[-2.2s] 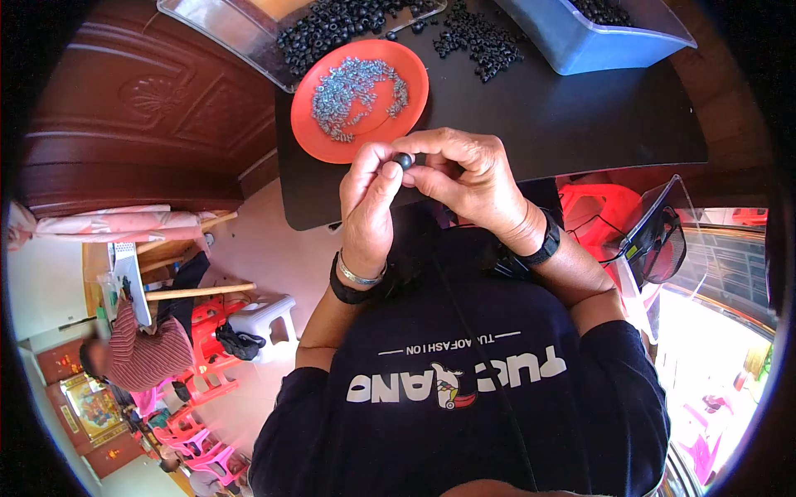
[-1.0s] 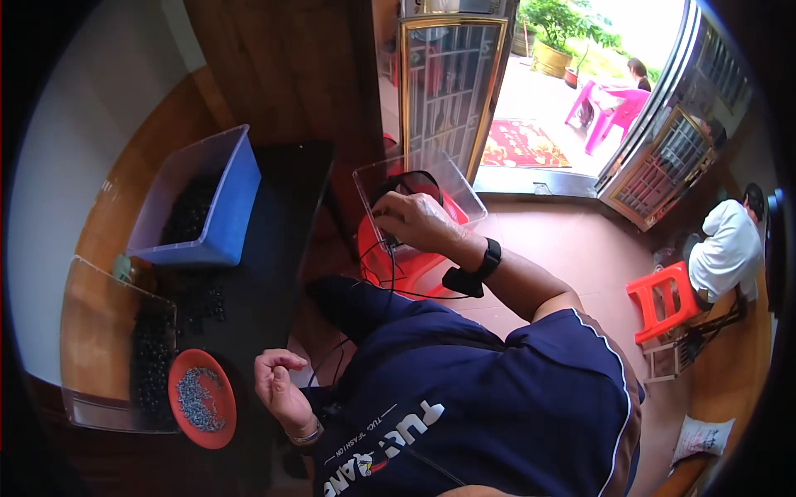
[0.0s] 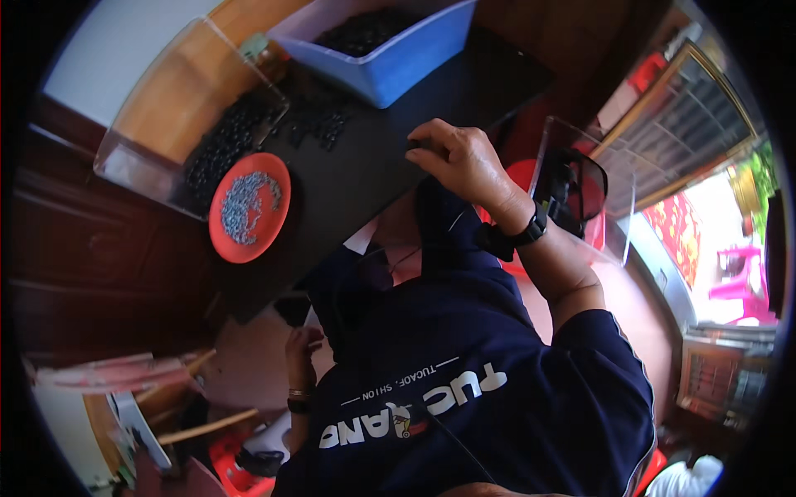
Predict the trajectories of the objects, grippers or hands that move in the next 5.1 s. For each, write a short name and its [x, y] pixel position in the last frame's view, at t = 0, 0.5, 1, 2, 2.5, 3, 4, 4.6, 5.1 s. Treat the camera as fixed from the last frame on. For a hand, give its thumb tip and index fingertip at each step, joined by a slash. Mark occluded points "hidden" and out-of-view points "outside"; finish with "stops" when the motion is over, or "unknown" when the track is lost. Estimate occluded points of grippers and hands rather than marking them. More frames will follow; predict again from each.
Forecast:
round black plastic bead: hidden hidden hidden hidden hidden hidden [269, 128] [242, 197] [235, 200]
left hand: [305, 334]/[314, 332] [327, 366]/[323, 365] [336, 350]/[334, 353] [305, 329]/[319, 335] [322, 322]/[337, 330] [243, 303]/[262, 301] [239, 283]/[253, 281] [239, 227]/[248, 226] [240, 200]/[249, 207]
right hand: [416, 157]/[417, 140] [404, 150]/[408, 133] [573, 150]/[575, 142] [578, 182]/[576, 184] [520, 226]/[508, 220] [303, 208]/[297, 206] [275, 129]/[272, 125] [240, 191]/[238, 194] [236, 195]/[239, 201]

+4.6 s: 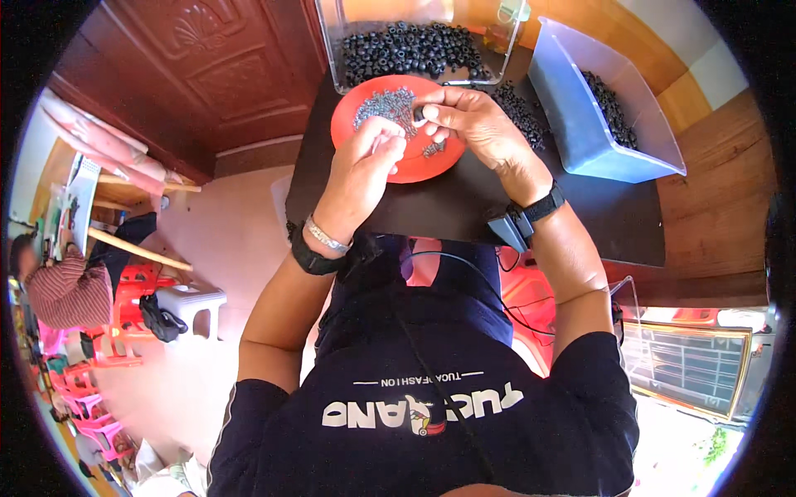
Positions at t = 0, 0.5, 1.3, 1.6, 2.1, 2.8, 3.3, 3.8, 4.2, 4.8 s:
round black plastic bead: [419, 113] [406, 106] [422, 110] [422, 112] [405, 108] [365, 128] [349, 160] [358, 164] stops
tiny metal spring: hidden hidden hidden hidden hidden hidden hidden [419, 137] [403, 134] [357, 160]
left hand: [399, 137]/[402, 143] [413, 113]/[411, 126] [414, 116]/[417, 96] [417, 114]/[422, 104] [396, 106]/[400, 108] [356, 128]/[372, 132] [337, 164]/[356, 162] [345, 165]/[364, 165] stops
right hand: [427, 108]/[417, 106] [413, 104]/[406, 110] [432, 97]/[416, 110] [433, 96]/[414, 115] [417, 111]/[405, 99] [417, 126]/[407, 117] [405, 143]/[404, 138] [424, 135]/[424, 132] [410, 133]/[406, 130] [370, 158]/[359, 152]

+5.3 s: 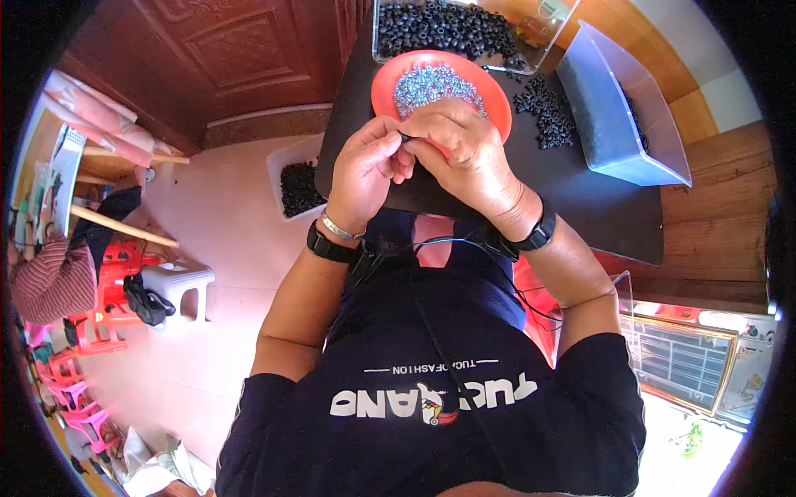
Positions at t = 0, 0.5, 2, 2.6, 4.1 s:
small black plastic plunger: hidden hidden hidden [418, 124] [436, 122]
right hand: [414, 144]/[404, 125] [421, 138]/[410, 127] [433, 109]/[420, 100] [428, 125]/[423, 116] [445, 127]/[438, 114]

